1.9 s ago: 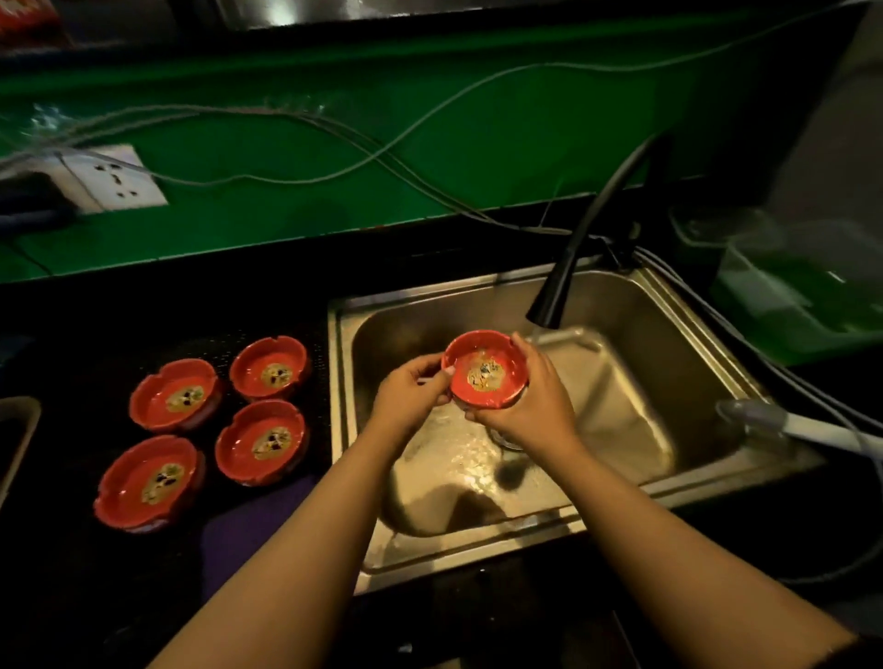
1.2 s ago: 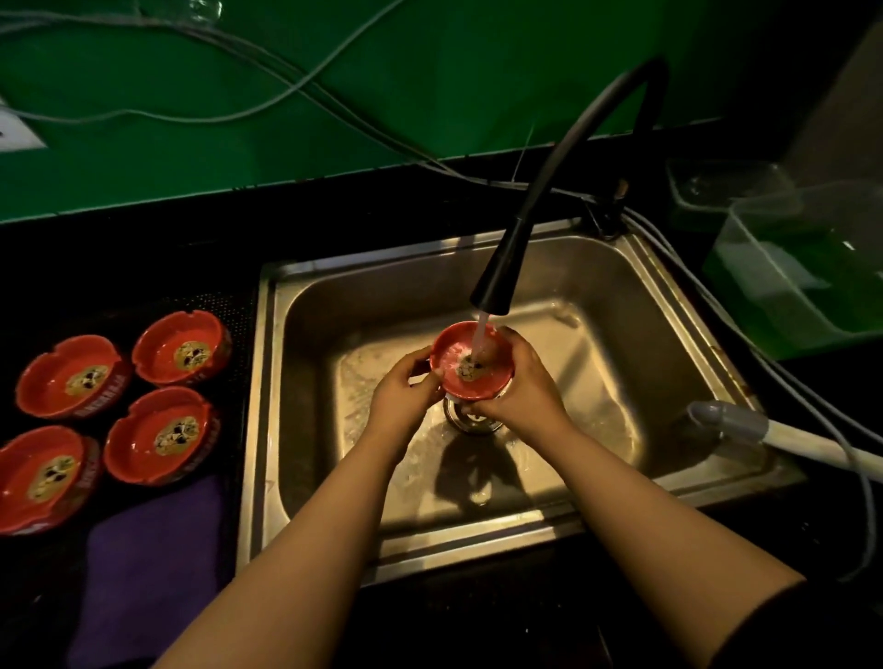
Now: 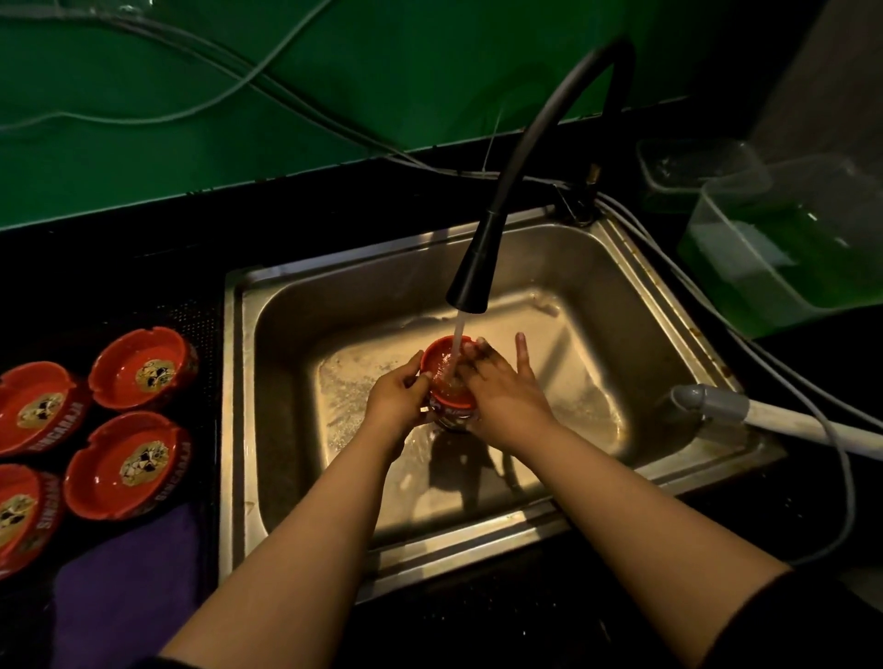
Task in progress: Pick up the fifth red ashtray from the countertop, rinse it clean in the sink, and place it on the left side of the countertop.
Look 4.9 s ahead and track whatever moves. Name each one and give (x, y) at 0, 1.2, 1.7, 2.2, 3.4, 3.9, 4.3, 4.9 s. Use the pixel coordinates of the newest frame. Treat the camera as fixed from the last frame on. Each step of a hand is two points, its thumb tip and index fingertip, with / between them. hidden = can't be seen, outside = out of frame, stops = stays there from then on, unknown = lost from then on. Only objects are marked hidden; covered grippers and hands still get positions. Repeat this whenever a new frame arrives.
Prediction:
red ashtray: (450, 374) (450, 375) (453, 377) (469, 383) (468, 367) (473, 370) (471, 368) (451, 354)
left hand: (428, 375)/(429, 351) (420, 378)/(422, 354) (418, 374)/(424, 356) (437, 352)/(446, 354) (438, 342)/(441, 357) (465, 373)/(471, 341) (456, 355)/(460, 337) (426, 354)/(419, 326)
right hand: (451, 411)/(452, 346) (479, 413)/(451, 371) (475, 410)/(471, 365) (466, 415)/(479, 370) (458, 416)/(485, 334) (458, 415)/(483, 341) (455, 415)/(482, 339) (443, 403)/(470, 321)

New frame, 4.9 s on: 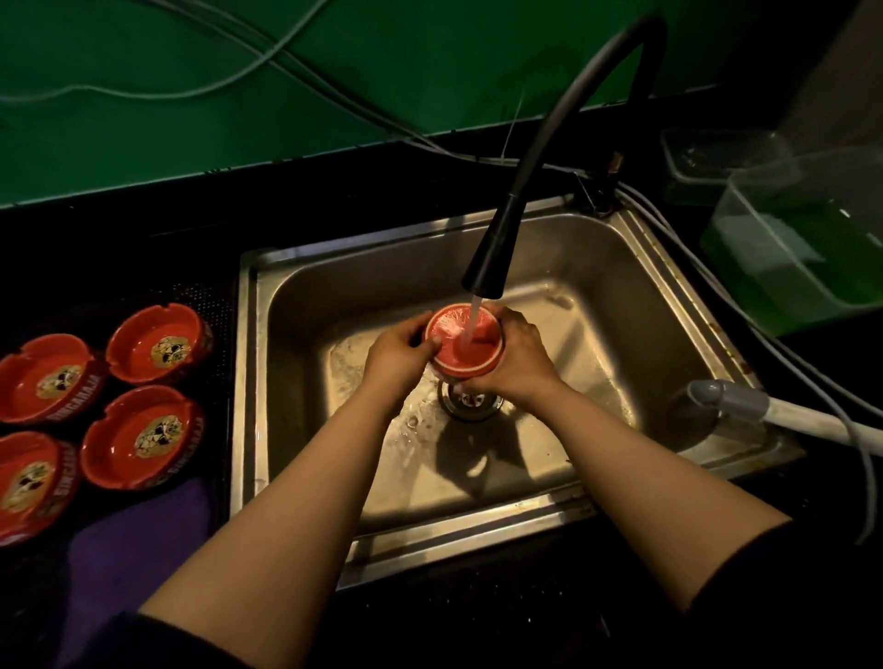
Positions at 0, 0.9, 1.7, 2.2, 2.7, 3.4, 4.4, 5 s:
red ashtray: (464, 341) (470, 365) (466, 387) (454, 397) (418, 420) (203, 452) (62, 284) (63, 293)
left hand: (439, 339)/(432, 311) (439, 328)/(454, 337) (424, 343)/(437, 364) (422, 365)/(415, 384) (383, 434)/(376, 406) (132, 454)/(137, 428) outside/(1, 288) (4, 314)/(6, 299)
right hand: (454, 389)/(484, 309) (468, 379)/(480, 370) (488, 351)/(476, 390) (451, 404)/(461, 388) (397, 479)/(445, 384) (192, 425)/(206, 420) (76, 264)/(93, 259) (61, 274)/(81, 253)

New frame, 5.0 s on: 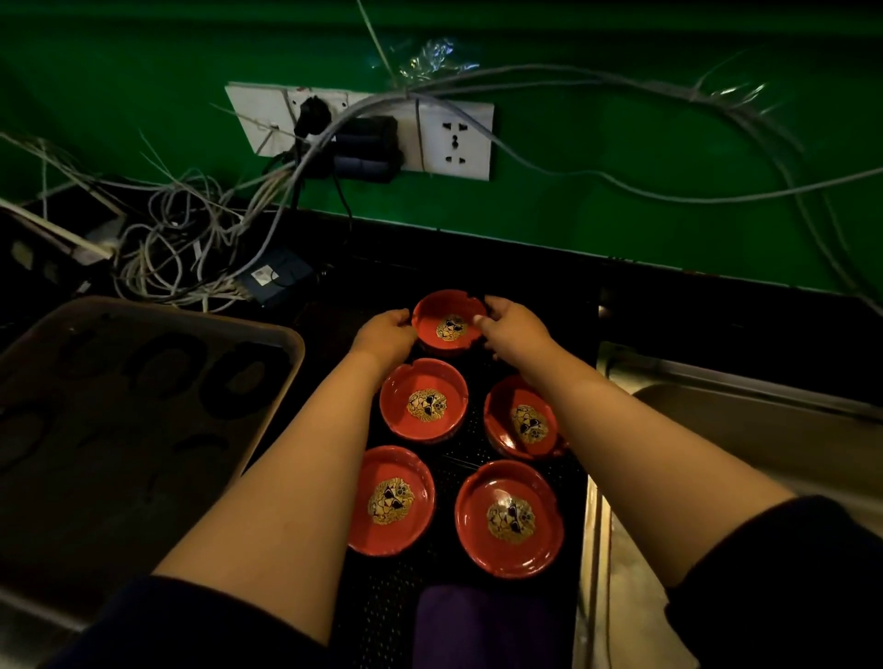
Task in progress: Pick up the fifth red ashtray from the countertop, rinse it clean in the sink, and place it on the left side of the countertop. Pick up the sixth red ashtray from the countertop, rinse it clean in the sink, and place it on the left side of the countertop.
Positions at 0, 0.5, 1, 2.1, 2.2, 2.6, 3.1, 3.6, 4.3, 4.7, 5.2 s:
red ashtray: hidden outside outside outside outside outside (718, 505) outside outside outside outside
left hand: (416, 328)/(411, 309) (414, 254)/(423, 211) outside outside outside outside (637, 575)/(626, 392) outside/(828, 650) outside outside outside
right hand: (474, 315)/(483, 295) (487, 239)/(492, 186) outside outside outside outside (660, 617)/(777, 406) outside outside outside outside

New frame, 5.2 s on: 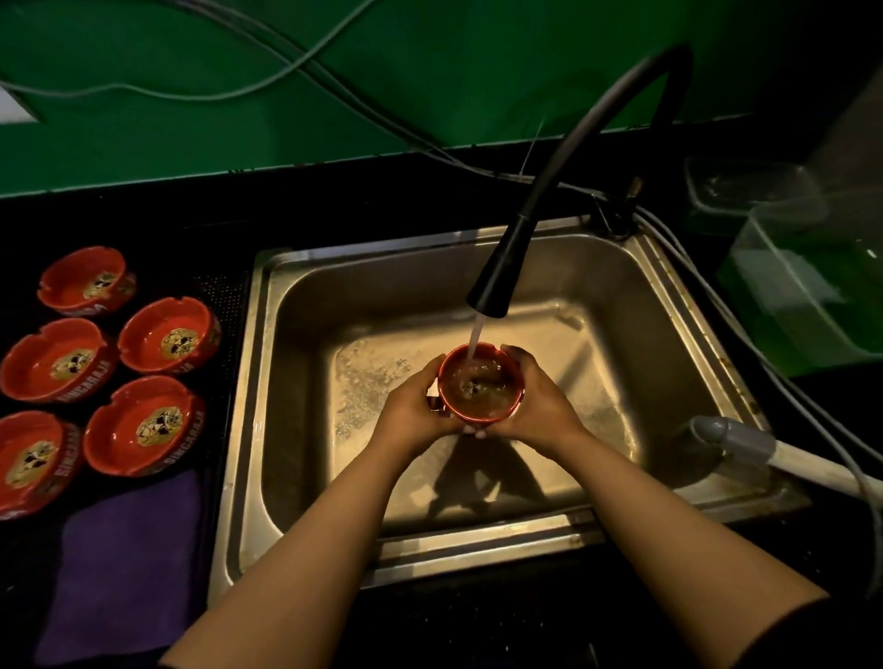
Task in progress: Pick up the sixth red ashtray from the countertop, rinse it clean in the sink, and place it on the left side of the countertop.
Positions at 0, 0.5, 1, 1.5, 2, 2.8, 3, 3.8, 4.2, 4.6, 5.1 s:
red ashtray: (480, 383) (482, 378) (485, 374) (472, 371) (474, 380) (476, 356) (461, 367) (481, 379) (483, 356) (462, 376) (469, 373)
left hand: (476, 430)/(457, 357) (475, 426)/(459, 353) (475, 423)/(454, 364) (455, 398)/(456, 394) (444, 357)/(458, 375) (445, 349)/(453, 353) (430, 366)/(436, 368) (458, 364)/(468, 367) (463, 369)/(458, 333) (442, 391)/(433, 360) (432, 354)/(445, 362)
right hand: (468, 436)/(498, 349) (469, 436)/(495, 348) (478, 429)/(498, 351) (459, 389)/(470, 345) (494, 360)/(485, 365) (500, 351)/(496, 332) (484, 361)/(477, 343) (485, 417)/(494, 365) (482, 400)/(499, 339) (467, 419)/(474, 354) (478, 378)/(486, 352)

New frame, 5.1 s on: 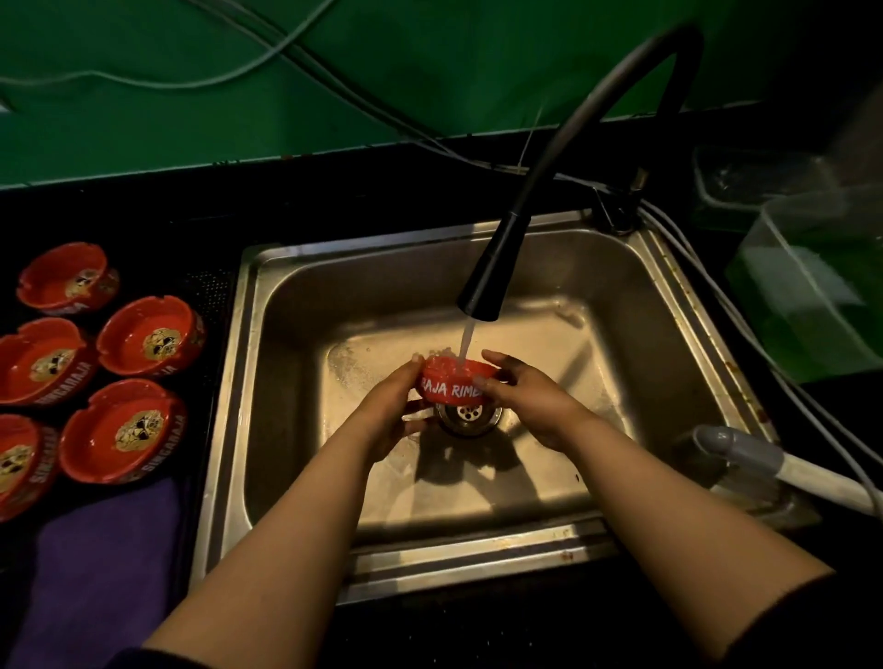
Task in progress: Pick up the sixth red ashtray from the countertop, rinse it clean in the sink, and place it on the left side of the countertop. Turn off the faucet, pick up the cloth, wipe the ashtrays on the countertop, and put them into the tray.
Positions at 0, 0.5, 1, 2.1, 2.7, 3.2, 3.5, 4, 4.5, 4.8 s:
red ashtray: (458, 379) (459, 393) (434, 424) (9, 568) outside stops
left hand: (423, 356)/(437, 364) (423, 363)/(432, 381) (405, 383)/(408, 418) outside outside outside (107, 487)/(130, 458) (482, 396)/(503, 382) (571, 331)/(584, 303) (564, 314)/(578, 294)
right hand: (471, 381)/(481, 353) (490, 360)/(469, 394) (458, 394)/(450, 422) outside outside (38, 580)/(32, 506) (251, 481)/(246, 426) (546, 370)/(551, 322) (621, 243)/(622, 207) (593, 207)/(600, 172)

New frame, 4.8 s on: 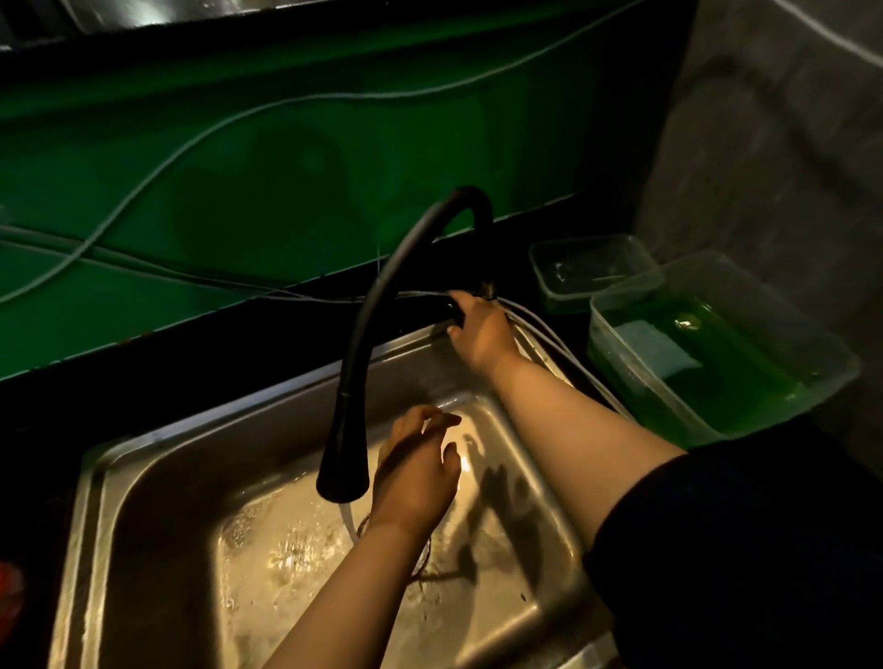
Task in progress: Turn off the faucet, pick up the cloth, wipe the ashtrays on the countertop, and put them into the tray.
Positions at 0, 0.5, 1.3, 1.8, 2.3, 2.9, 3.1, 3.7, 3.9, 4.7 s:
black faucet handle: (458, 310) (461, 312) (473, 321) (473, 321) (473, 321) (473, 321) (473, 321) hidden hidden hidden
left hand: (449, 442)/(459, 416) (453, 432)/(458, 402) (429, 505)/(439, 472) outside outside outside outside outside outside outside
right hand: (453, 322)/(452, 288) (458, 309)/(445, 306) (472, 428)/(462, 384) (317, 668)/(291, 613) outside outside outside outside outside outside

